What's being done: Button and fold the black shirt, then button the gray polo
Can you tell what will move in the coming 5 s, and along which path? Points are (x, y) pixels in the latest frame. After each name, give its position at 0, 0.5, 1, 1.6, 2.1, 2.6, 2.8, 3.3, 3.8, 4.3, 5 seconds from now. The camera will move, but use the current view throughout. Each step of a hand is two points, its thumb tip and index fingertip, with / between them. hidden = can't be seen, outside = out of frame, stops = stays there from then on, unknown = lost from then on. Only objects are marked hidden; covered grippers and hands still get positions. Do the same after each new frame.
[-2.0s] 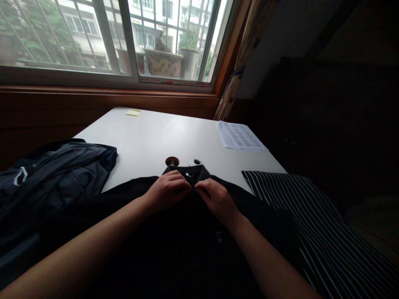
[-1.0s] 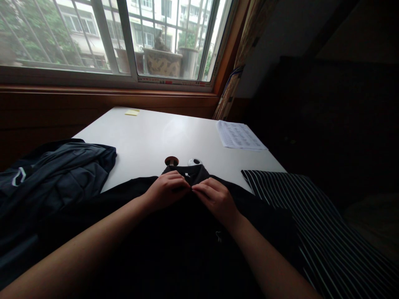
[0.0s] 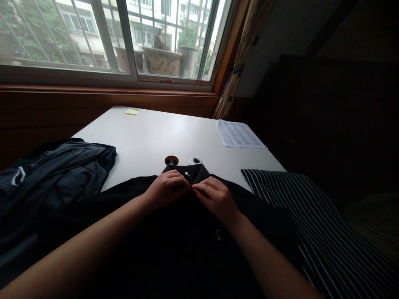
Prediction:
right hand: (195, 190)/(191, 189) (195, 189)/(190, 187) (195, 188)/(190, 186) (197, 188)/(193, 188) (196, 188)/(192, 187) (196, 188)/(193, 189) (195, 188)/(192, 188) (192, 188)/(191, 186) (191, 189)/(191, 187) (192, 192)/(191, 189) (199, 186)/(195, 181)

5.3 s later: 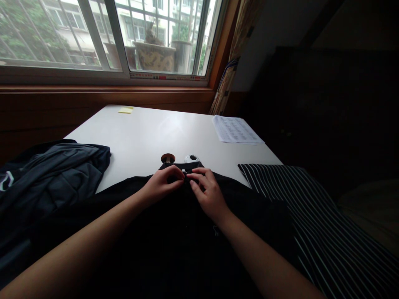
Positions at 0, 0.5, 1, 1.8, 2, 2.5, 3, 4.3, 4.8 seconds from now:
left hand: (185, 182)/(184, 179) (185, 182)/(185, 179) (175, 176)/(182, 176) (177, 176)/(173, 176) (176, 174)/(170, 175) (162, 162)/(165, 162) (164, 164)/(163, 159) (179, 181)/(185, 167) (178, 181)/(185, 174)

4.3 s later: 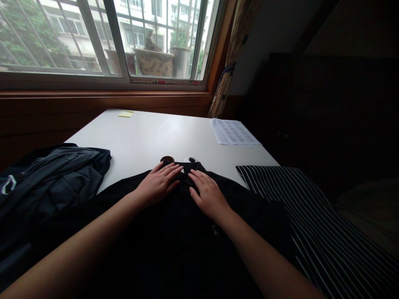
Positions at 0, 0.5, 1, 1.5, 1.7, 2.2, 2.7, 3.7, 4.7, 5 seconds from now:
left hand: (179, 183)/(184, 169) (177, 184)/(184, 176) (178, 185)/(184, 172) (178, 186)/(183, 171) (177, 186)/(183, 171) (178, 186)/(183, 172) (179, 186)/(184, 172) (185, 194)/(189, 170) unknown
right hand: (192, 188)/(187, 175) (191, 188)/(188, 175) (186, 185)/(188, 170) (197, 190)/(199, 172) (210, 198)/(210, 180) (271, 206)/(273, 205) (298, 215)/(294, 206) (282, 209)/(277, 195) (280, 207)/(273, 199) (279, 207)/(272, 198)

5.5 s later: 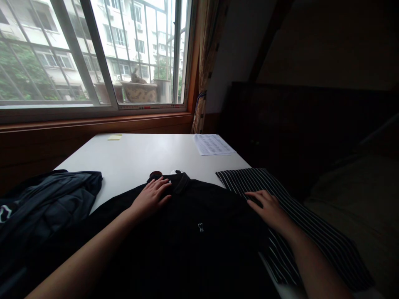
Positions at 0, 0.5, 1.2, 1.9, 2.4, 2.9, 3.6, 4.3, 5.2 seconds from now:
right hand: (249, 200)/(246, 195) (250, 199)/(246, 195) (250, 198)/(246, 194) (250, 198)/(246, 195) (250, 199)/(246, 195) (250, 198)/(246, 195) (249, 198)/(246, 195) (250, 198)/(246, 195) (187, 196)/(190, 180)

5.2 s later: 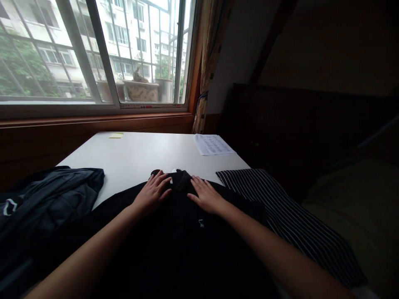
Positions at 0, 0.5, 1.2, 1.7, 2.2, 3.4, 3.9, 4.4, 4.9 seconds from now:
black polo shirt: (170, 238) (170, 238) (170, 238) (172, 246) (169, 243) (166, 240) stops
left hand: (170, 191)/(172, 179) (139, 169)/(140, 162) (143, 198)/(142, 183) (158, 201)/(159, 191) (153, 194)/(152, 182) (149, 194)/(156, 184) stops
right hand: (188, 194)/(191, 179) (189, 194)/(191, 178) (192, 194)/(193, 180) (194, 193)/(190, 186) (188, 191)/(187, 182) (231, 197)/(232, 183) (249, 193)/(250, 187) (246, 210)/(245, 199) (244, 224)/(246, 205)

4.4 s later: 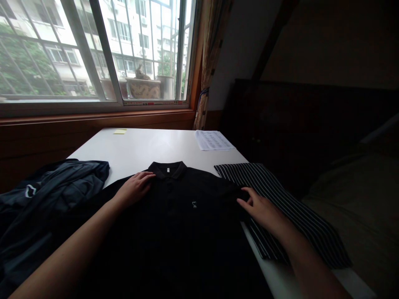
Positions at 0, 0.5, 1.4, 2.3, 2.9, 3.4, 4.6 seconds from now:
left hand: (151, 184)/(157, 176) (151, 184)/(157, 177) (213, 211)/(215, 194) (216, 201)/(217, 185) (212, 222)/(222, 212) (207, 210)/(210, 197) (196, 180)/(198, 179)
right hand: (240, 199)/(240, 190) (238, 212)/(241, 195) (243, 206)/(240, 207) (240, 215)/(242, 214) (246, 204)/(249, 192) (243, 188)/(248, 176) (230, 214)/(225, 205)

